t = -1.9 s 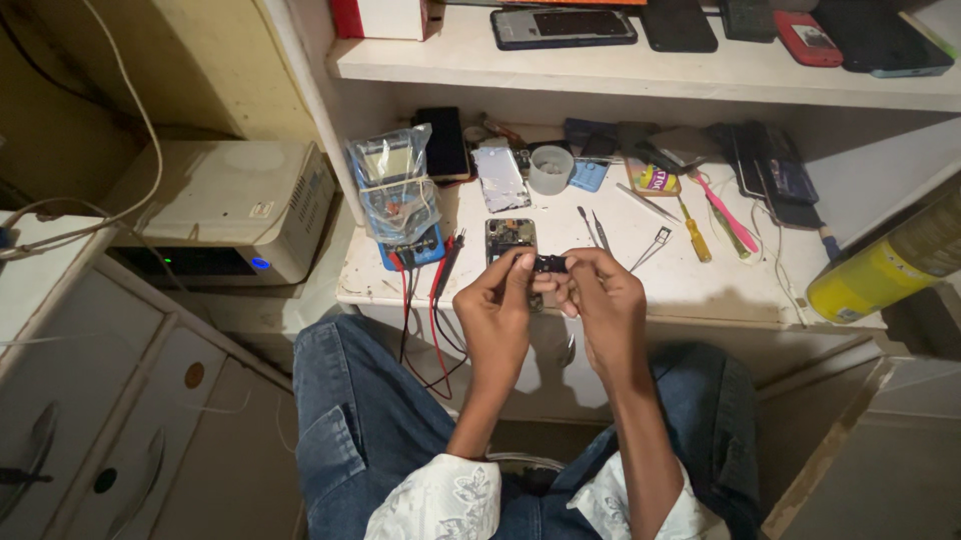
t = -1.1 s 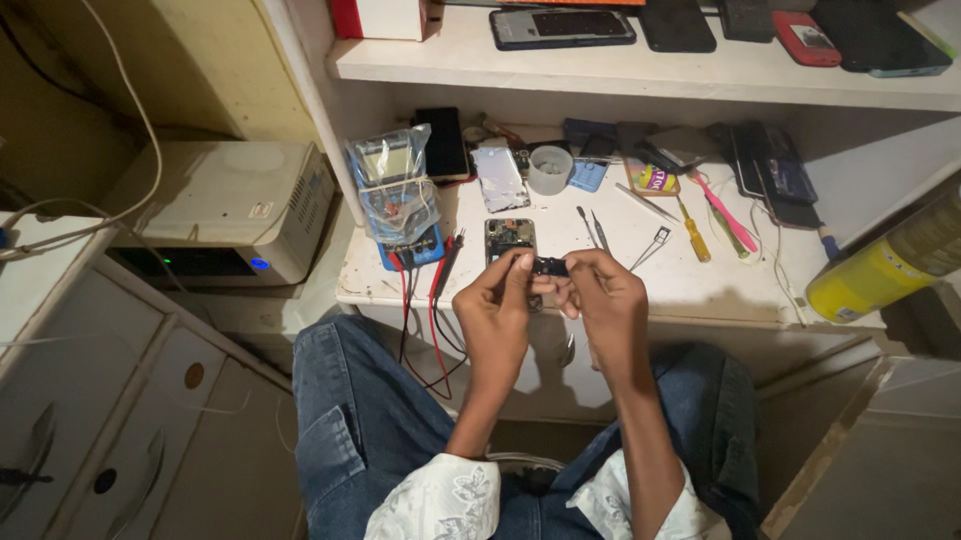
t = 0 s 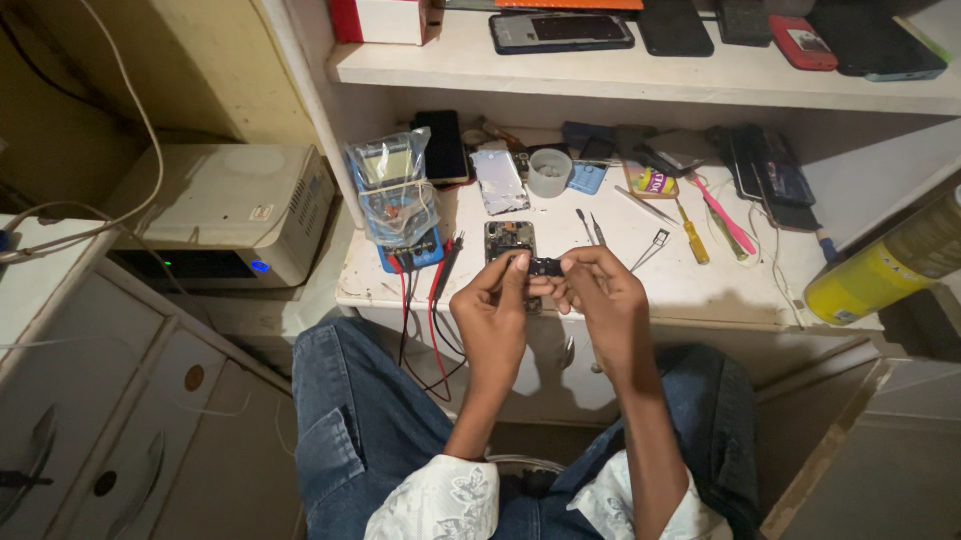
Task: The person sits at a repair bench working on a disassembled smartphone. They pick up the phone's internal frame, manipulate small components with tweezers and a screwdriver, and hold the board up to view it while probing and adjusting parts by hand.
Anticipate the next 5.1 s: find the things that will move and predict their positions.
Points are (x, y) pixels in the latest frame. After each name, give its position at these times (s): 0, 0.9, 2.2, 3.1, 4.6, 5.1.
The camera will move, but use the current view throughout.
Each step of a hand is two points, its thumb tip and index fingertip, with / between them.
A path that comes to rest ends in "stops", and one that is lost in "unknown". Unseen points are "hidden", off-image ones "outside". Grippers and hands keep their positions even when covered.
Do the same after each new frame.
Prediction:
small black circuit board: (542, 267) (540, 266) (531, 264) (532, 272) (570, 272) (570, 275)
left hand: (523, 260)/(535, 253) (518, 260)/(528, 252) (535, 276)/(520, 240) (521, 271)/(527, 255) (537, 273)/(561, 268) (537, 283)/(562, 272)
right hand: (568, 266)/(560, 267) (565, 263)/(554, 262) (570, 280)/(561, 277) (573, 282)/(562, 282) (608, 261)/(595, 260) (606, 261)/(594, 260)

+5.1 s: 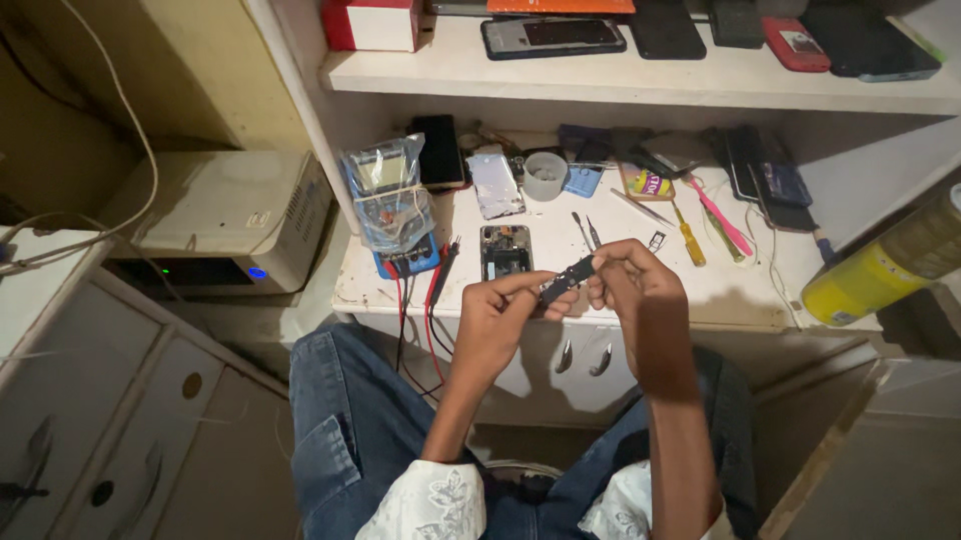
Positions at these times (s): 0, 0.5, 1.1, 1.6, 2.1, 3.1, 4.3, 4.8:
right hand: (601, 264)/(590, 263) (602, 264)/(594, 267) (599, 263)/(592, 263) (617, 260)/(606, 257) (559, 265)/(561, 245) (568, 267)/(571, 264) (557, 275)/(565, 272) (579, 268)/(582, 264)

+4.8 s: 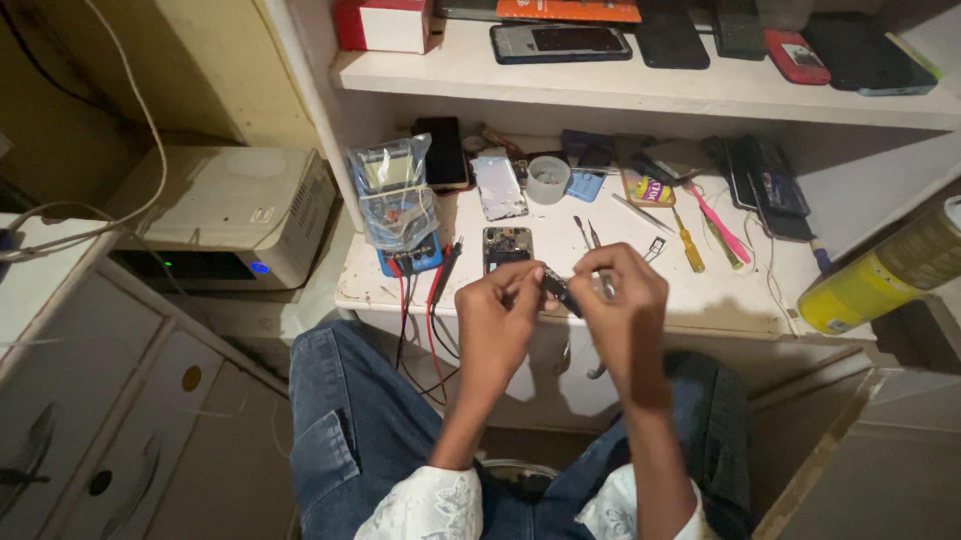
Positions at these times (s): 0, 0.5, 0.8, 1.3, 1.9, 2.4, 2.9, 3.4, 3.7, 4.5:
small black circuit board: (559, 291) (564, 287) (561, 286) (556, 301) (556, 311) (560, 312) (560, 308) (561, 305) (559, 303) (556, 287)
right hand: (580, 270)/(583, 267) (580, 267)/(576, 260) (568, 271)/(564, 265) (558, 281)/(544, 280) (556, 286)/(545, 293) (562, 289)/(551, 293) (564, 285)/(551, 290) (571, 286)/(553, 285) (558, 285)/(552, 281) (583, 277)/(578, 264)

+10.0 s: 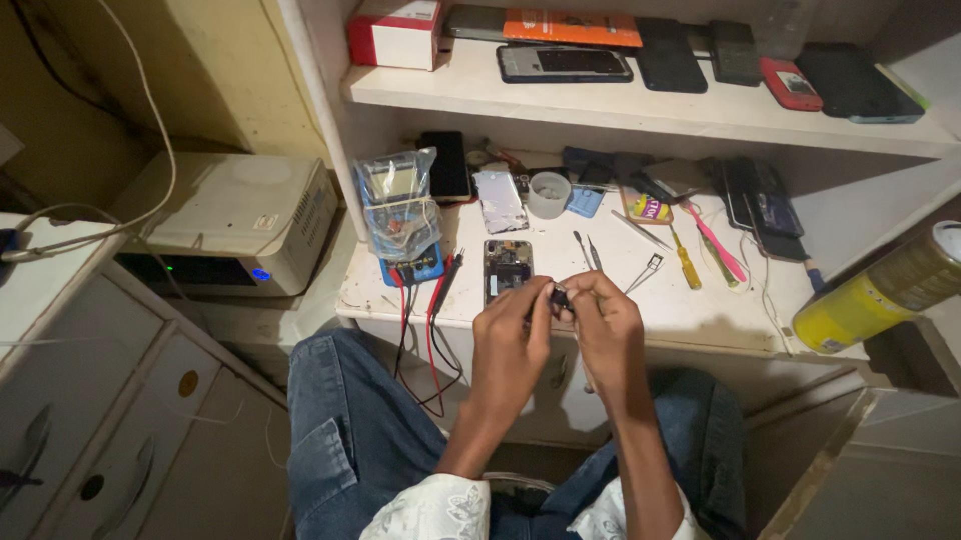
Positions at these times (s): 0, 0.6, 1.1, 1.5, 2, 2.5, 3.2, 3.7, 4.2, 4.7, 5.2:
left hand: (545, 297)/(547, 278) (539, 289)/(537, 274) (539, 291)/(539, 276) (538, 287)/(539, 274) (537, 297)/(538, 285) (536, 288)/(534, 278) (531, 293)/(533, 283) (532, 290)/(532, 280) (518, 283)/(523, 278) (527, 293)/(529, 286) (537, 300)/(537, 291)
right hand: (571, 290)/(558, 293) (562, 296)/(561, 287) (570, 293)/(575, 287) (573, 284)/(573, 272) (554, 294)/(555, 287) (563, 282)/(562, 277) (547, 292)/(547, 282) (551, 295)/(556, 289) (581, 285)/(573, 266) (566, 298)/(555, 291) (563, 299)/(556, 290)

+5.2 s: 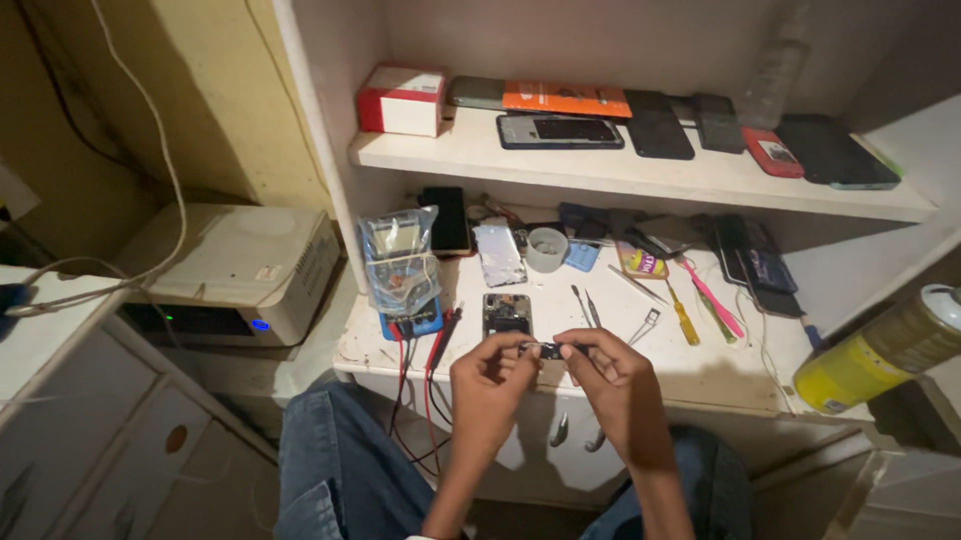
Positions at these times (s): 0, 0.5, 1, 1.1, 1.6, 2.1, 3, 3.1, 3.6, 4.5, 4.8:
right hand: (562, 353)/(554, 343) (557, 352)/(551, 346) (557, 353)/(551, 349) (558, 355)/(550, 351) (555, 350)/(550, 343) (547, 354)/(551, 338) (551, 354)/(553, 339) (552, 352)/(553, 338) (577, 346)/(580, 342) (583, 340)/(573, 336) (566, 350)/(554, 339)

